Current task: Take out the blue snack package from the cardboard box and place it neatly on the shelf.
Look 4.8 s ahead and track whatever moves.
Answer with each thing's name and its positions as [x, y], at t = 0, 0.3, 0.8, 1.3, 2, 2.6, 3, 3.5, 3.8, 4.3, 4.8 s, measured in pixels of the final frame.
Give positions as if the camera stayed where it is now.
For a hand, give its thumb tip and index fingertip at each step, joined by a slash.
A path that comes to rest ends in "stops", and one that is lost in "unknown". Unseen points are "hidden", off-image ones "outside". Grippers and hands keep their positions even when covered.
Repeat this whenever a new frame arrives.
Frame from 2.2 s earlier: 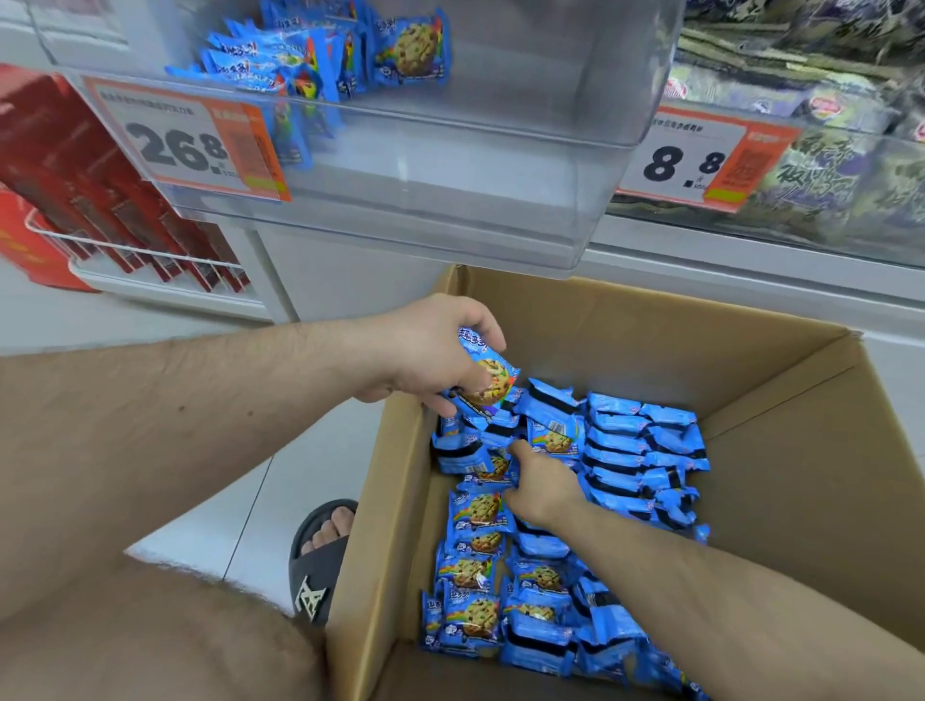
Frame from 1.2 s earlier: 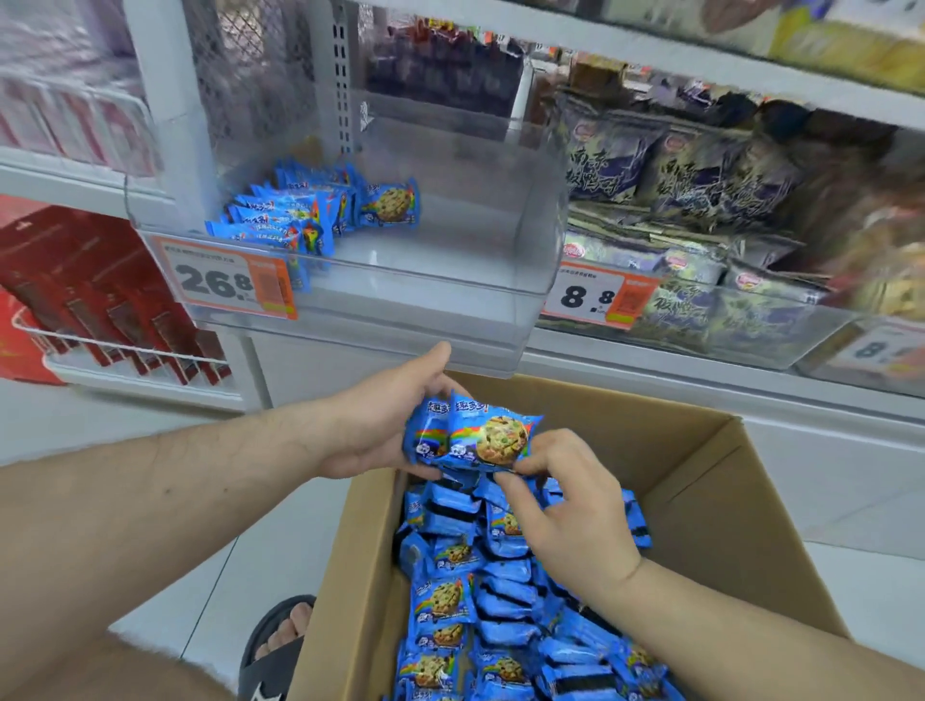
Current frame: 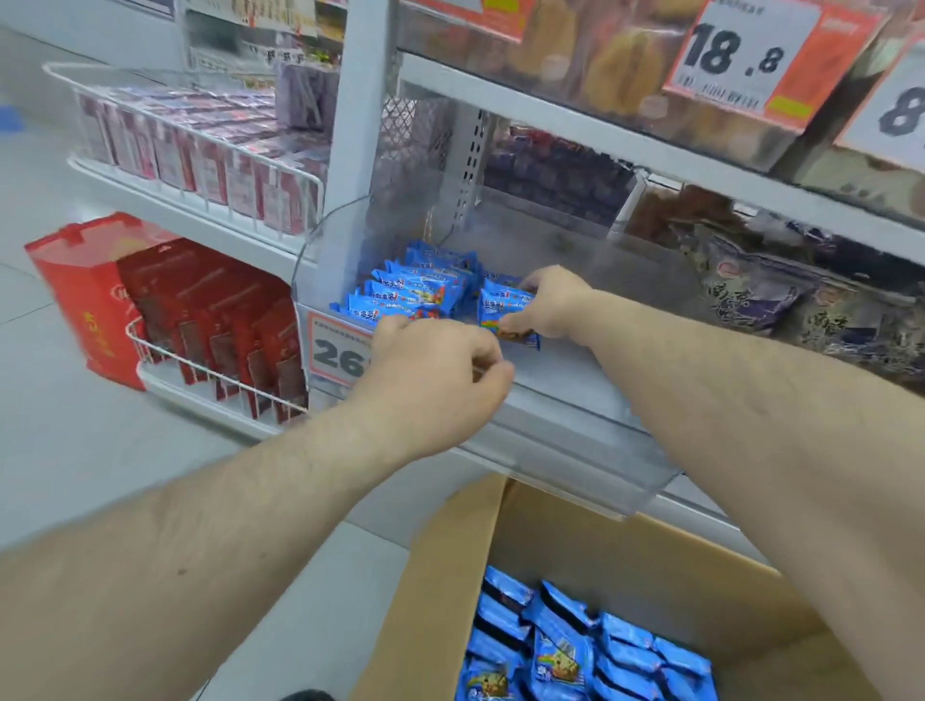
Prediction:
blue cookie packet: [506, 308] [490, 300] [486, 301] [494, 307] stops
blue cookie packet: hidden hidden hidden hidden hidden hidden [582, 628] [577, 654] [591, 619] [587, 551] [541, 436]
blue cookie packet: hidden hidden hidden hidden hidden hidden hidden hidden [650, 693] [652, 577] [600, 465]
left hand: [510, 348]/[493, 373] [511, 346]/[489, 369] [513, 343]/[496, 367] [581, 413]/[589, 414] [554, 637]/[560, 648] [581, 663]/[567, 641] [589, 638]/[587, 609] [569, 672]/[597, 629] [583, 628]/[614, 596] [599, 612]/[635, 546] [586, 512]/[610, 429]
right hand: [498, 324]/[516, 302] [490, 301]/[524, 277] [478, 308]/[519, 296] [583, 300]/[576, 300] outside outside [615, 671]/[615, 666] outside outside/[659, 676] [680, 614]/[675, 580] [606, 496]/[650, 429]

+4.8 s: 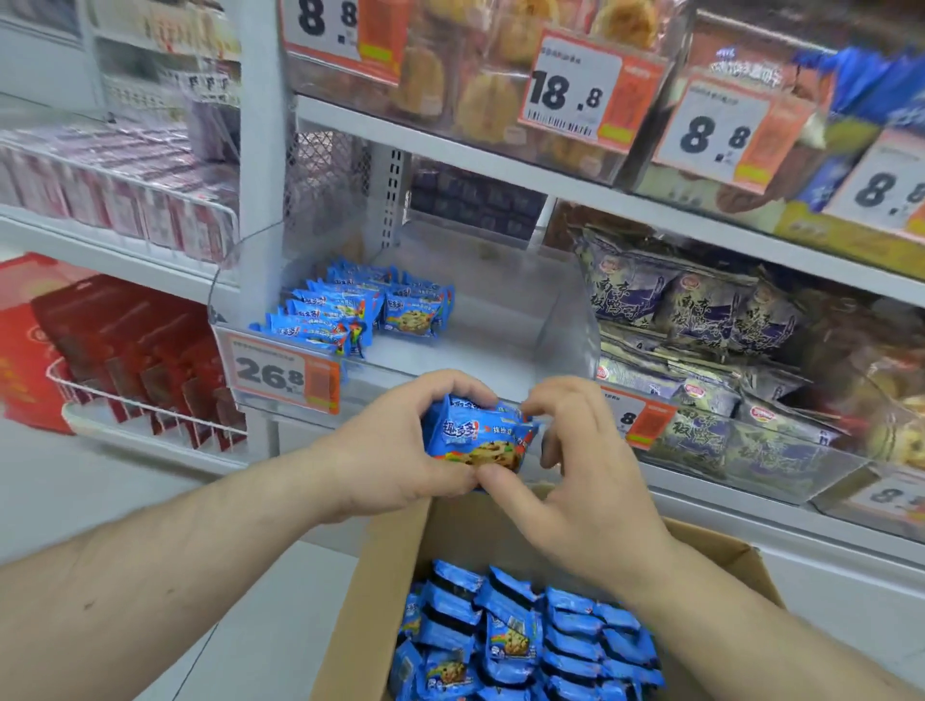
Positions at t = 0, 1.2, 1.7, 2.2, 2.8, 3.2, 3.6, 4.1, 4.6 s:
blue cookie packet: [481, 438] [394, 324] [404, 328] stops
blue cookie packet: hidden hidden hidden hidden hidden hidden [564, 695] [506, 628] [500, 621]
left hand: [478, 481]/[492, 409] [400, 388]/[402, 378] [402, 386]/[395, 380] [423, 395]/[435, 366] [499, 591]/[516, 586] [510, 632]/[526, 634] [529, 624]/[511, 614] [508, 635]/[514, 601] [485, 646]/[511, 598]
right hand: [486, 462]/[521, 404] [396, 336]/[438, 299] [430, 249]/[422, 295] [444, 269]/[456, 291] [562, 552]/[559, 557] outside/[579, 695] outside/[578, 683] outside/[574, 689] outside

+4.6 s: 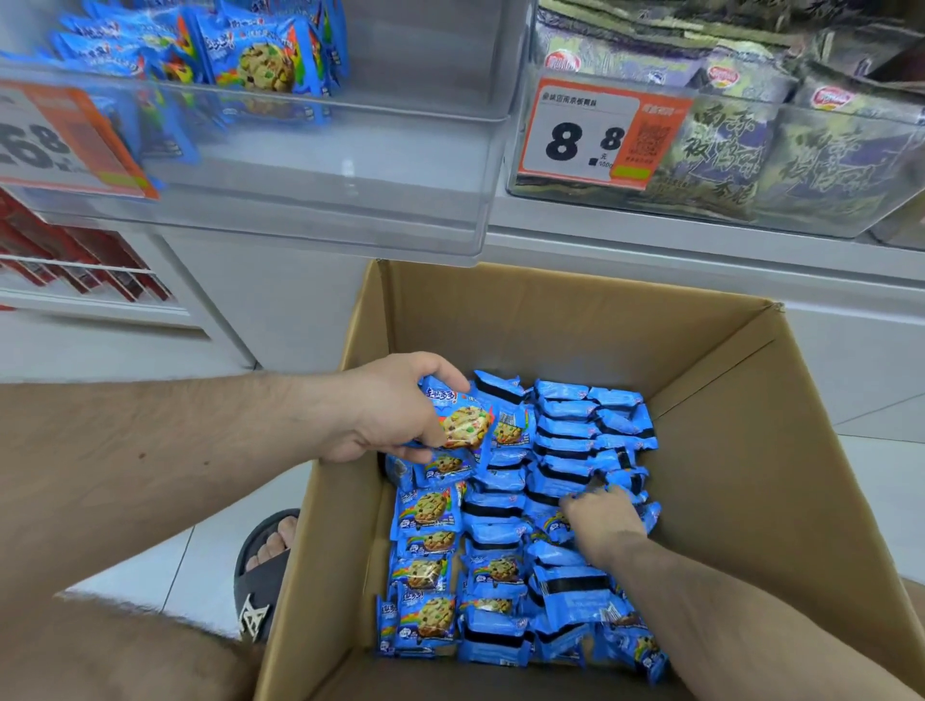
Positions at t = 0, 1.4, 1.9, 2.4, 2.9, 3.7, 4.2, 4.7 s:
blue cookie packet: [460, 419] [270, 171] hidden hidden hidden hidden hidden hidden
blue cookie packet: hidden [397, 224] outside [259, 59] [270, 60] [260, 94] stops
left hand: [445, 444]/[470, 396] [335, 294]/[361, 123] [85, 80]/outside [88, 122]/[159, 65] [114, 122]/[169, 80] [455, 458]/[482, 475] [454, 464]/[468, 471] [463, 421]/[470, 404]
right hand: [596, 516]/[572, 499] [313, 298]/[337, 82] outside [245, 74]/[275, 52] [238, 89]/[274, 13] [549, 481]/[557, 493] [574, 530]/[581, 529] [493, 429]/[502, 400]

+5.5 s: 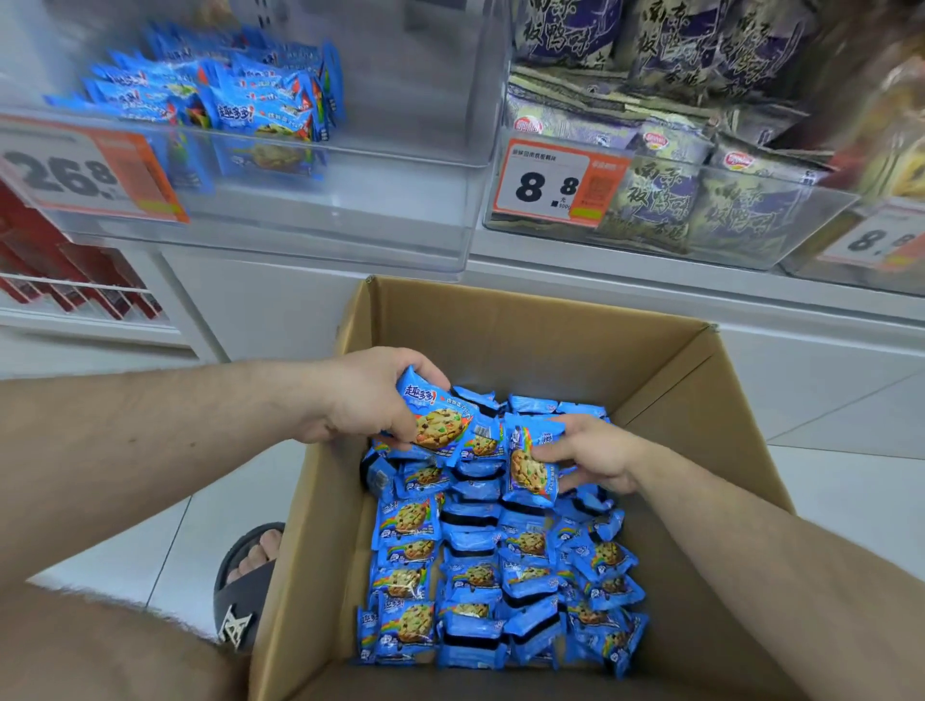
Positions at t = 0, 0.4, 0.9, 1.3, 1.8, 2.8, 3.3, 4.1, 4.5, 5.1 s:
blue cookie packet: [435, 416] [423, 378] [382, 341] hidden hidden hidden hidden hidden hidden hidden
blue cookie packet: [530, 461] [535, 372] [428, 369] [366, 275] [278, 38] [250, 130] [256, 149] [249, 162] stops
left hand: [411, 446]/[446, 399] [396, 415]/[436, 355] [402, 435]/[442, 376] [365, 343]/[399, 239] [177, 131]/outside [170, 163]/[174, 119] [180, 164]/[182, 121] [433, 464]/[453, 457] [432, 464]/[445, 460] [447, 444]/[457, 410]
right hand: [528, 454]/[526, 440] [534, 366]/[511, 347] [404, 377]/[415, 330] [364, 237]/[376, 180] [255, 94]/outside [212, 176]/[285, 117] [220, 168]/[278, 120] [505, 466]/[505, 471] [497, 547]/[492, 547] [476, 461]/[477, 425]

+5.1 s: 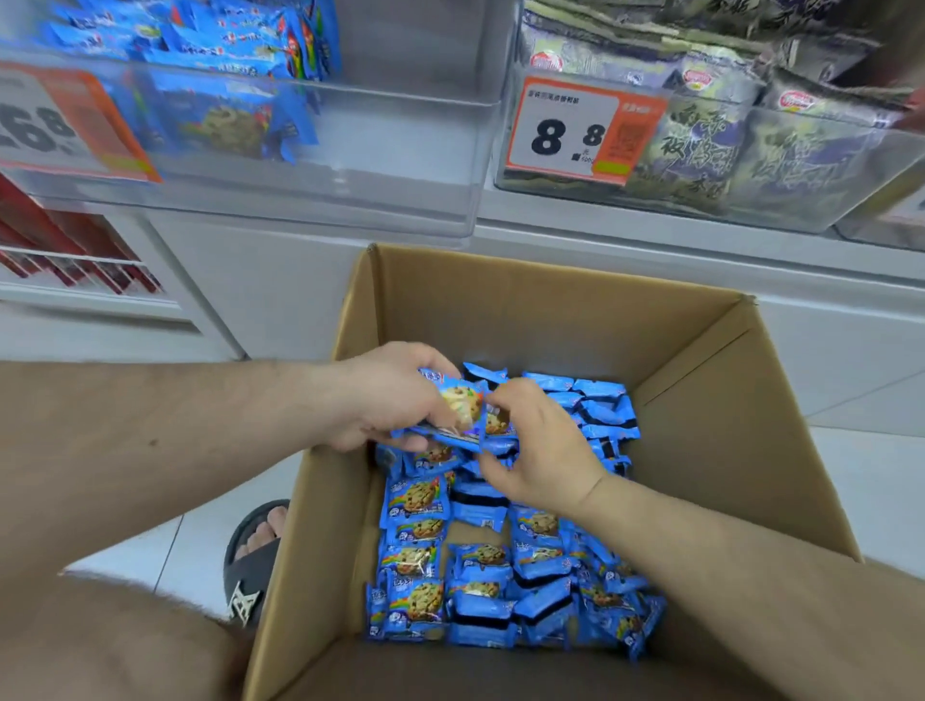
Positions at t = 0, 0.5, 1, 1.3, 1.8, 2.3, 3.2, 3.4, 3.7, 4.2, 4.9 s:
blue cookie packet: [452, 409] [445, 422] [420, 352] [387, 288] [272, 172] outside hidden hidden hidden hidden hidden
blue cookie packet: hidden [515, 533] [535, 370] [427, 343] [311, 238] outside [173, 124] [169, 127] [185, 144] stops
left hand: [454, 424]/[464, 387] [437, 434]/[462, 396] [413, 369]/[442, 306] [342, 360]/[439, 287] [338, 299]/[340, 186] outside outside outside outside [26, 4]/outside [435, 444]/[463, 412]
right hand: [486, 441]/[486, 403] [528, 563]/[526, 517] [506, 400]/[533, 341] [411, 391]/[425, 269] [290, 254]/[336, 62] outside [202, 173]/[219, 92] [203, 139]/[217, 100] [211, 83]/[288, 101] [241, 111]/[275, 151] [508, 452]/[512, 458]

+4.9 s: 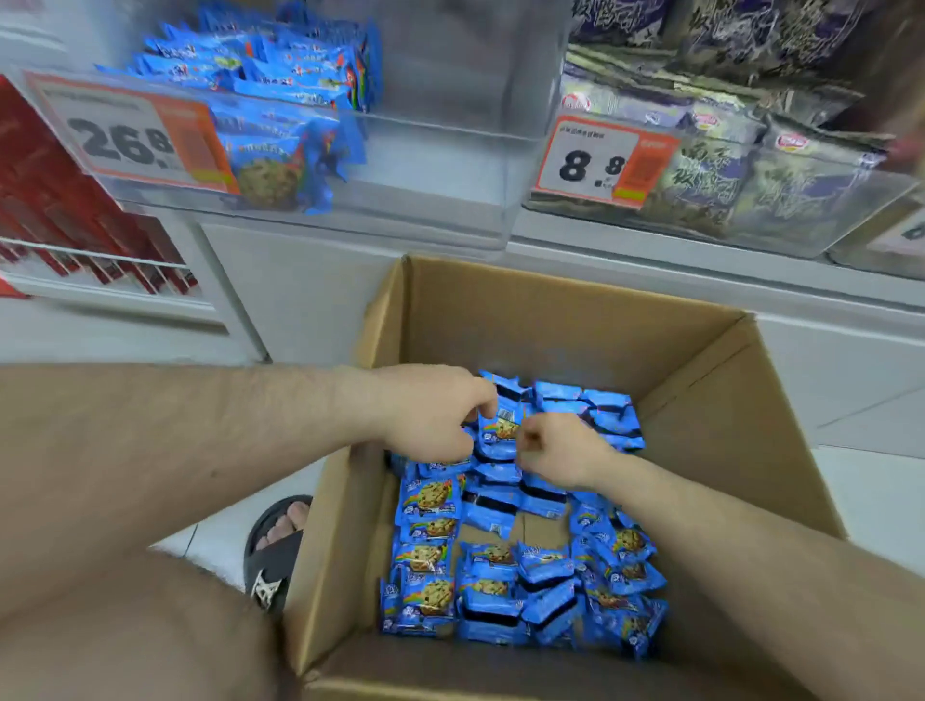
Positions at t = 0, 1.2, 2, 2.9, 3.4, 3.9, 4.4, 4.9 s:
blue cookie packet: hidden [467, 391] [483, 370] outside hidden hidden hidden hidden
blue cookie packet: hidden [491, 510] [517, 462] [467, 49] outside [417, 62] [402, 54] [388, 57]
left hand: [464, 437]/[488, 410] [465, 418]/[480, 369] [471, 389]/[499, 353] [479, 108]/[486, 2] [345, 32]/outside outside/[268, 47] [272, 3]/[249, 47] outside/[270, 40]
right hand: [524, 451]/[528, 457] [516, 526]/[505, 502] [520, 480]/[521, 435] [485, 79]/outside [341, 31]/outside [436, 83]/[443, 56] [400, 81]/[415, 69] [389, 71]/[387, 66]

